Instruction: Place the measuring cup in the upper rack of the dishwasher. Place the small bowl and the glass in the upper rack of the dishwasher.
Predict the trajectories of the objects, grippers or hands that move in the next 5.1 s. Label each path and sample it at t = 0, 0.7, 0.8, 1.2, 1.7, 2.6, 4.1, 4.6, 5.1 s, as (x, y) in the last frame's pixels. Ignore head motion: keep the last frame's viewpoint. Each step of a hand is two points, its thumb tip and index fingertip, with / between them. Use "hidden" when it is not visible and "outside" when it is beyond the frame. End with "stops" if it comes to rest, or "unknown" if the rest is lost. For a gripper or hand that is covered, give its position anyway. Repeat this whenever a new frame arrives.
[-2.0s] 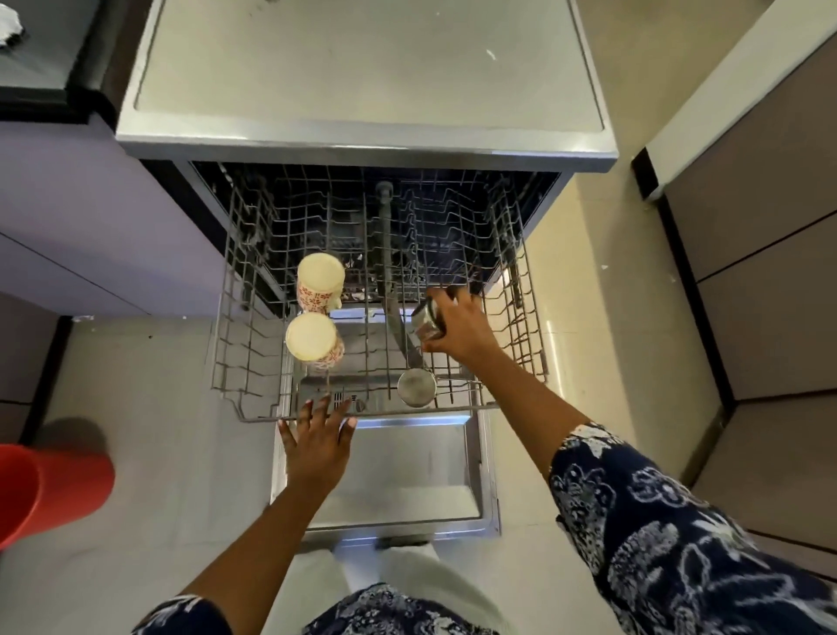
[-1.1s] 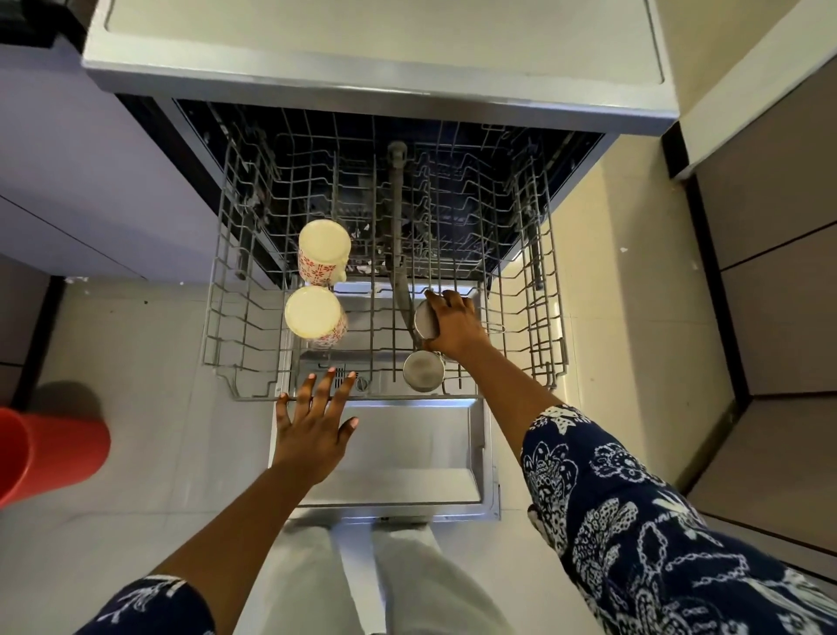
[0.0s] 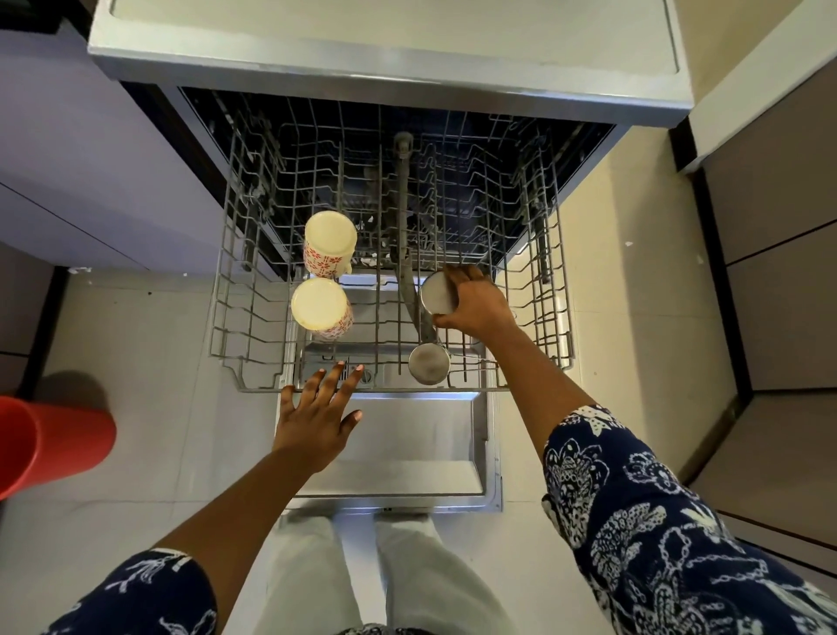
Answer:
steel measuring cup: (439, 293) (425, 300) stops
white cup with colourful floral band: hidden hidden hidden hidden outside outside outside outside (158, 264)
small white cup with dark patterned band: hidden hidden hidden hidden outside outside outside (23, 91) (391, 299)
left hand: (359, 411)/(355, 371) (362, 406)/(355, 374) (362, 406)/(356, 373) (356, 395)/(353, 372) outside/(38, 201) outside outside outside (87, 272)/(159, 233)
right hand: (432, 319)/(448, 262) (424, 326)/(429, 271) (420, 326)/(431, 271) (423, 325)/(440, 276) (147, 208)/(186, 190) outside outside outside/(100, 78) (359, 308)/(413, 281)

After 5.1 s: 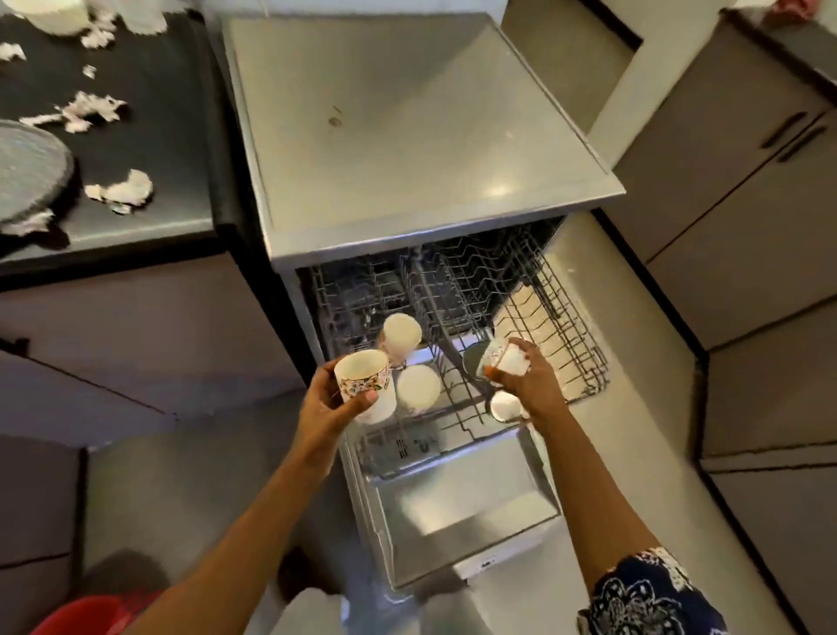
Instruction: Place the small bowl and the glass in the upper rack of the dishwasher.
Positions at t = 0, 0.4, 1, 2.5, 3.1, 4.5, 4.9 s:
white cup with colourful floral band: (366, 385) (392, 399) (389, 405) (463, 353) (443, 321) (432, 331) (446, 327)
small white cup with dark patterned band: (504, 360) (459, 375) (445, 381) hidden (450, 378) stops
left hand: (380, 397)/(357, 364) (410, 409)/(376, 387) (408, 415)/(373, 392) (444, 382)/(407, 349) (375, 376)/(337, 353) (368, 379)/(335, 355) (357, 362)/(323, 331)
right hand: (484, 374)/(506, 344) (467, 393)/(452, 353) (457, 388)/(437, 361) (484, 343)/(461, 352) (439, 322)/(448, 300) (430, 342)/(424, 312) (449, 330)/(450, 310)

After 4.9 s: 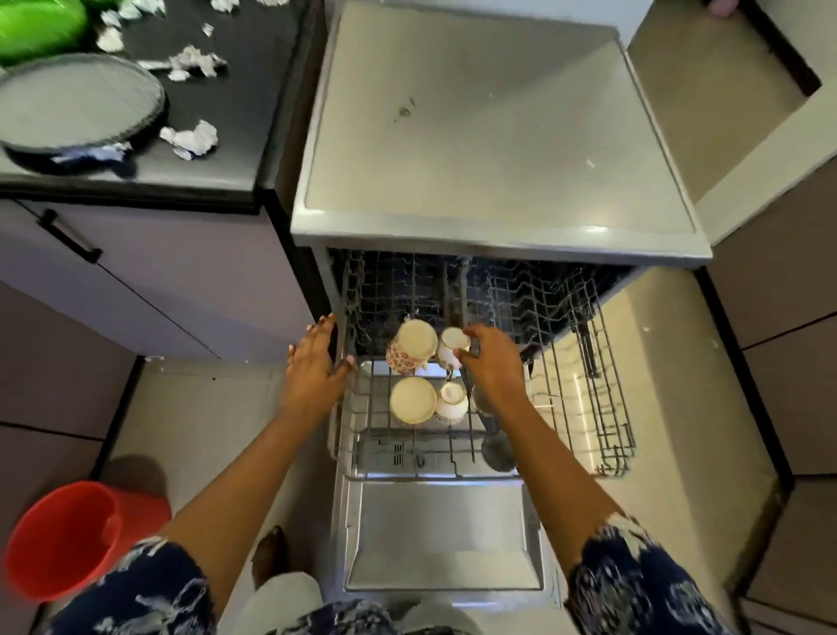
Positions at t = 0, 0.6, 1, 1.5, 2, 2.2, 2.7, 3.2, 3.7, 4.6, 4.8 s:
small white scalloped bowl: hidden outside outside outside outside outside outside (166, 118) (327, 349) (335, 341) (334, 336)
clear glass with red label: hidden outside outside outside outside outside outside (267, 122) (444, 341) (415, 298) (414, 300)
left hand: (350, 354)/(328, 315) (101, 141)/(97, 130) (90, 74)/(97, 103) outside outside outside (152, 9)/outside (153, 169)/(170, 66) (319, 406)/(326, 304) (344, 375)/(321, 306) (341, 368)/(317, 301)
right hand: (455, 351)/(465, 331) (173, 144)/(194, 112) (170, 115)/(194, 110) outside outside outside (197, 13)/outside (233, 155)/(300, 112) (408, 361)/(459, 332) (408, 296)/(435, 264) unknown

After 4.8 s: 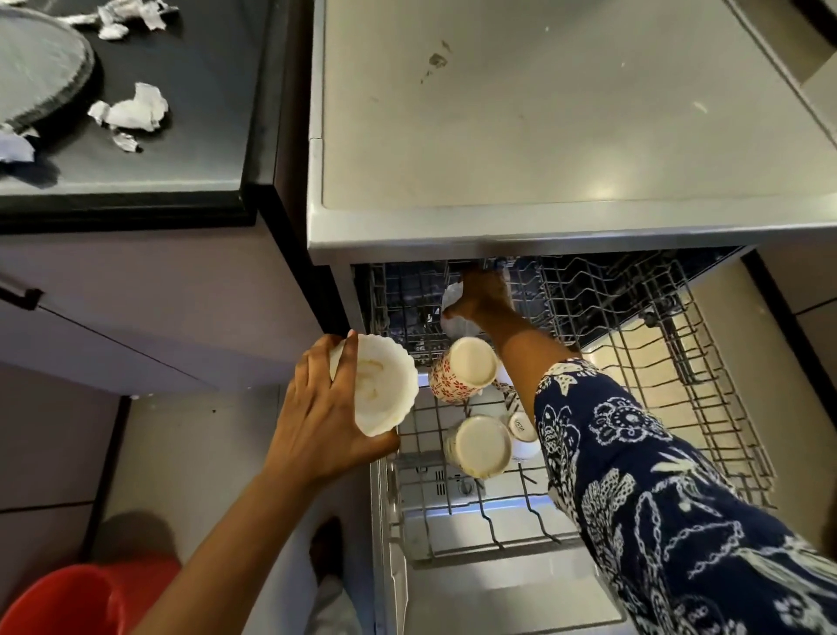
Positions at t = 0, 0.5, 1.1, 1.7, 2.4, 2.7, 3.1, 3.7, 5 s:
small white scalloped bowl: (378, 384) (384, 376) (570, 441) (633, 369) (559, 342) (556, 341) (554, 342) (554, 343) (619, 399)
left hand: (398, 432)/(349, 337) (404, 420)/(355, 328) (611, 527)/(563, 373) (433, 415)/(397, 361) (434, 422)/(393, 373) (433, 421)/(394, 372) (429, 419)/(395, 372) (430, 417)/(396, 372) (541, 621)/(485, 554)

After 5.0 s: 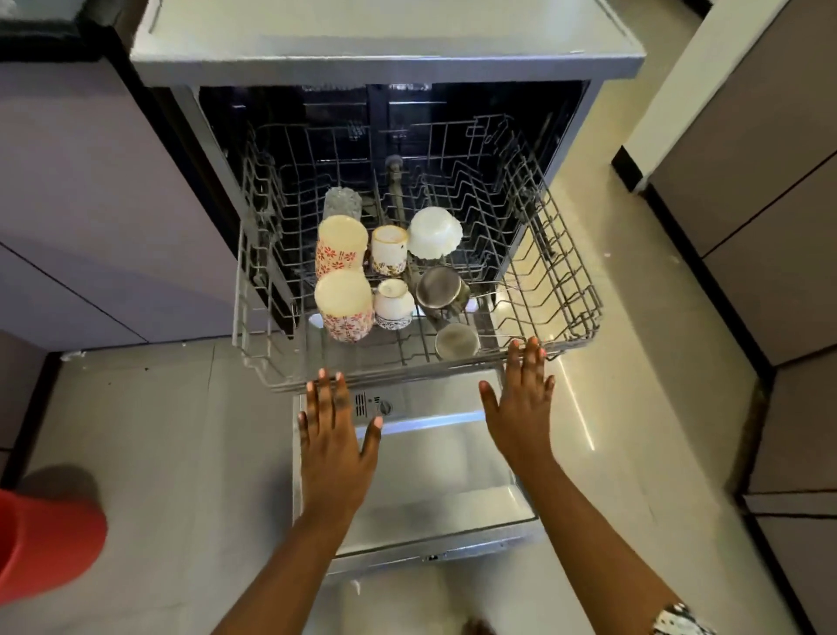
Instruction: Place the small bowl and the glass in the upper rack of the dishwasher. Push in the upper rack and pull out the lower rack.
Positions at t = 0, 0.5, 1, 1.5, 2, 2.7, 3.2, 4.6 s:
upper dishwasher rack: (408, 259) (408, 259) (410, 226) (401, 184) (393, 155) (390, 136) (394, 164) (394, 164)
lower dishwasher rack: hidden hidden hidden hidden (400, 225) (400, 225) (400, 225) (400, 282)
left hand: (377, 415)/(337, 375) (383, 414)/(333, 377) (378, 367)/(330, 329) (372, 299)/(332, 261) (360, 254)/(320, 213) (358, 229)/(325, 180) (363, 261)/(347, 212) (380, 361)/(363, 331)
right hand: (486, 378)/(519, 341) (493, 405)/(515, 347) (484, 367)/(499, 308) (475, 301)/(486, 245) (450, 258)/(466, 204) (442, 226)/(461, 170) (461, 253)/(469, 206) (445, 352)/(444, 320)

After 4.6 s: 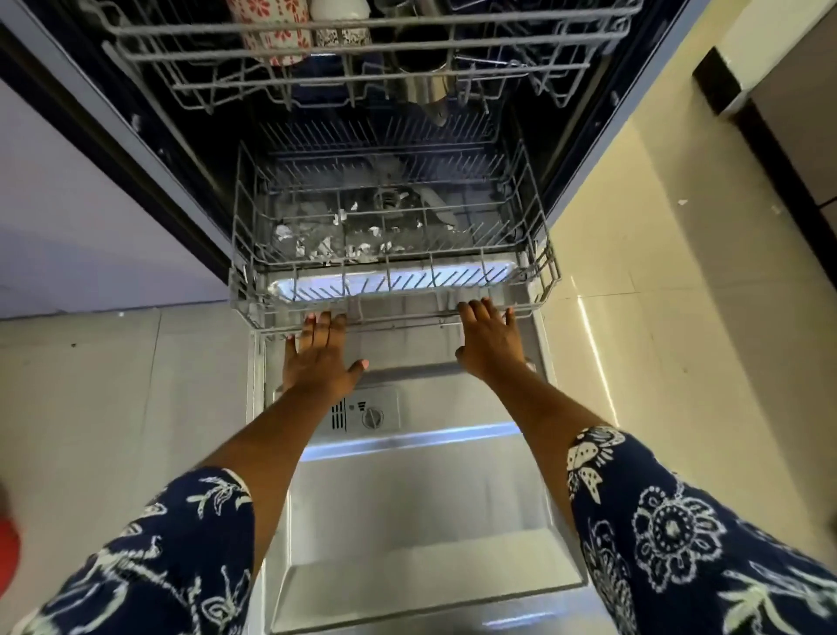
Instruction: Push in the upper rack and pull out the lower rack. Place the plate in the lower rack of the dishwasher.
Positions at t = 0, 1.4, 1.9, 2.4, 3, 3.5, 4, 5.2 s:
lower dishwasher rack: (392, 236) (430, 447) hidden hidden hidden hidden hidden hidden
left hand: (364, 357)/(339, 311) (383, 598)/(349, 527) unknown
right hand: (463, 345)/(463, 296) (505, 590)/(500, 510) outside unknown

